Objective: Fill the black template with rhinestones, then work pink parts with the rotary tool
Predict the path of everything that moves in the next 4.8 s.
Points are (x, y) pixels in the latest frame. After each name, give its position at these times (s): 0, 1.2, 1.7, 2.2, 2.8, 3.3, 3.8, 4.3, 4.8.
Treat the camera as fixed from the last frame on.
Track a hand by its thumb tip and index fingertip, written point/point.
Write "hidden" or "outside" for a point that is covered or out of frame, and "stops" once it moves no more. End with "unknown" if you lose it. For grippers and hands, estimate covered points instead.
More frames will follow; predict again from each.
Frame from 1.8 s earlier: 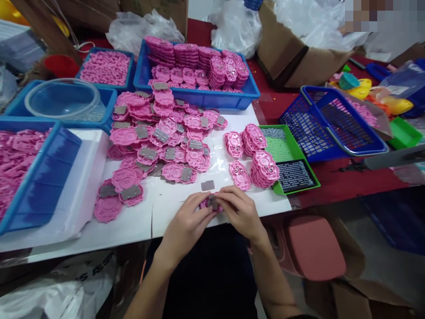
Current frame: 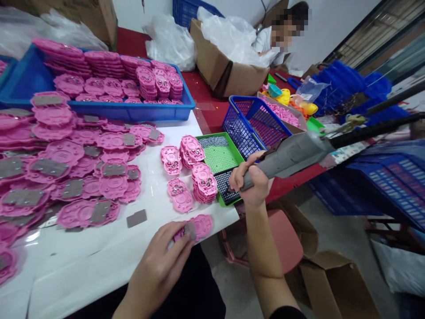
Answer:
gray electric rotary tool: (289, 157) (275, 199) (276, 195) (271, 196) (264, 194) (281, 198) (299, 202) (299, 167) (297, 170)
pink plastic shell with gray plate: (194, 229) (205, 224) stops
left hand: (187, 243)/(194, 234) (201, 235)/(207, 227) (199, 237)/(206, 230) (198, 236)/(204, 231) (199, 235)/(204, 232) (200, 235)/(204, 235) (198, 235)/(203, 233) (198, 235)/(206, 222) (198, 236)/(206, 222)
right hand: (250, 166)/(251, 163) (227, 201)/(232, 201) (228, 203)/(234, 200) (223, 204)/(228, 200) (218, 201)/(224, 199) unknown

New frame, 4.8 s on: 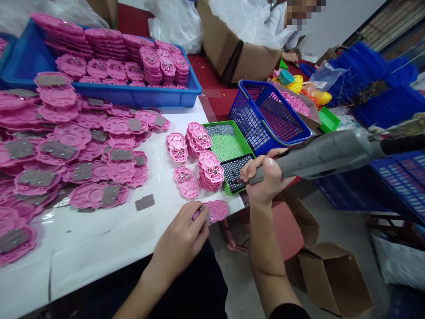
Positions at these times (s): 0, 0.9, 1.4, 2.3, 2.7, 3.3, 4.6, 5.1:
gray electric rotary tool: (312, 157) (308, 157) (348, 191) (298, 227) (302, 227) (299, 225) hidden (311, 213)
left hand: (204, 221)/(212, 208) (203, 222)/(211, 210) (203, 223)/(211, 214) (205, 222)/(211, 217) (204, 222)/(211, 217) (208, 222)/(210, 221) (207, 221)/(212, 219) (212, 228)/(216, 224)
right hand: (266, 155)/(271, 154) (262, 156)/(270, 151) (285, 177)/(290, 173) (250, 220)/(249, 211) (250, 219)/(251, 210) (255, 217)/(256, 207) unknown

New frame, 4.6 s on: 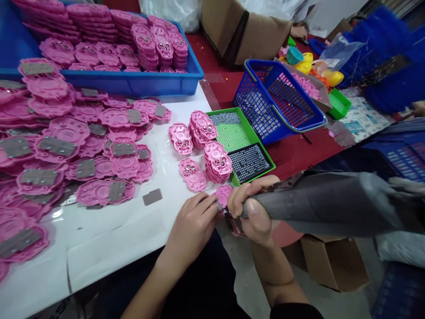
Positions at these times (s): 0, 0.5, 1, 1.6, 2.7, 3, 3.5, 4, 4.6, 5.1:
gray electric rotary tool: hidden (339, 206) (389, 153) (338, 142) (323, 183) (320, 184) (350, 217) (366, 233) (326, 188) (339, 208)
pink plastic shell with gray plate: (222, 198) (225, 200) (224, 201) (219, 203) (224, 206) (223, 206) (223, 208) (222, 207) stops
left hand: (217, 213)/(221, 211) (222, 219)/(226, 215) (227, 216)/(229, 217) (229, 210)/(229, 209) (227, 214)/(228, 204) (227, 213)/(229, 204) (224, 213)/(230, 210) (228, 217)/(226, 214) (225, 215)/(225, 191) (226, 213)/(228, 204)

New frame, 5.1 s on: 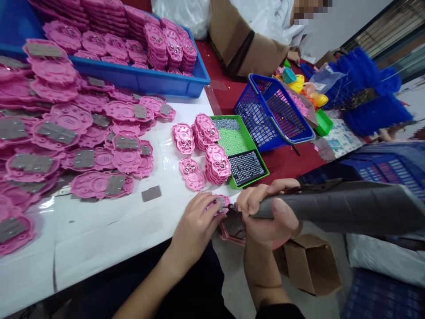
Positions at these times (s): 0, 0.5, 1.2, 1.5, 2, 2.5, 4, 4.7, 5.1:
gray electric rotary tool: (329, 207) (335, 224) (352, 231) (321, 186) (312, 186) (294, 178) (313, 157) (373, 193) (372, 207)
left hand: (223, 213)/(225, 204) (222, 216)/(225, 216) (224, 219)/(227, 207) (219, 215)/(223, 205) (219, 214)/(223, 205) (220, 213)/(222, 210) (214, 213)/(227, 199) (221, 209)/(226, 208) (221, 212)/(223, 212)
right hand: (274, 197)/(274, 194) (282, 214)/(282, 207) (281, 214)/(283, 207) (272, 182)/(272, 179) (262, 180)/(266, 178) (249, 187)/(250, 183) (275, 151)/(276, 152) (300, 194)/(295, 188) (296, 202)/(295, 198)

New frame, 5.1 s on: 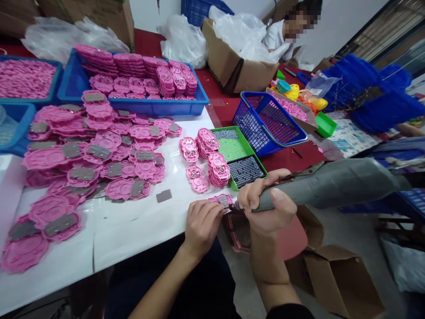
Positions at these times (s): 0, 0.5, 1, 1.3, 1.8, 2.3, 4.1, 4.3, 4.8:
gray electric rotary tool: (322, 186) (300, 179) (299, 184) (293, 181) (305, 177) (315, 181) (314, 193) stops
pink plastic shell with gray plate: (221, 202) (222, 203) (222, 203) (222, 203) (221, 206) (105, 158) (113, 148) stops
small gray rectangular plate: (163, 196) (163, 196) (163, 196) (163, 196) (163, 196) (163, 196) (163, 196) (164, 199) (168, 221)
left hand: (223, 210)/(225, 209) (227, 211)/(225, 200) (226, 209)/(226, 203) (225, 210)/(226, 203) (224, 212)/(227, 205) (120, 169)/(124, 158) (162, 202)/(168, 180) (162, 200)/(171, 190) (163, 231)/(176, 221)
right hand: (272, 189)/(273, 186) (259, 179)/(263, 177) (259, 182)/(263, 181) (251, 181)/(255, 180) (268, 183)/(266, 178) (275, 184)/(288, 176) (296, 191)/(300, 177) stops

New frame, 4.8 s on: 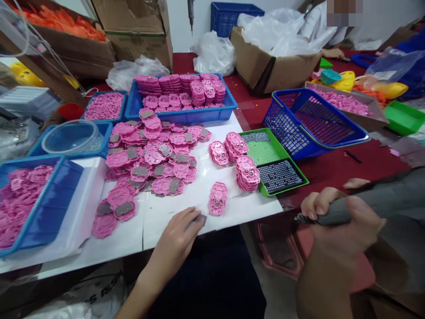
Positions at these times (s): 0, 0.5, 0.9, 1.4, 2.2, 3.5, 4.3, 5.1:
gray electric rotary tool: (375, 204) (380, 201) (373, 201) (382, 196) (377, 149) (361, 201) (344, 212) (336, 229)
pink plastic shell: (218, 198) (218, 198) (218, 198) (219, 198) (237, 208) stops
small gray rectangular plate: (199, 218) (201, 229) (215, 205) (217, 203) (238, 215) (242, 216) (241, 223) (240, 221)
left hand: (194, 227)/(206, 219) (200, 236)/(206, 232) (214, 215)/(222, 208) (219, 207)/(225, 210) (242, 221)/(249, 215) (254, 221)/(256, 212) (254, 222)/(256, 222) (247, 222)/(250, 222)
right hand: (342, 201)/(349, 186) (345, 202)/(350, 187) (338, 199)/(343, 185) (339, 196)/(343, 184) (320, 153)/(320, 148) (340, 210)/(336, 191) (327, 221)/(328, 199) (348, 241)/(338, 215)

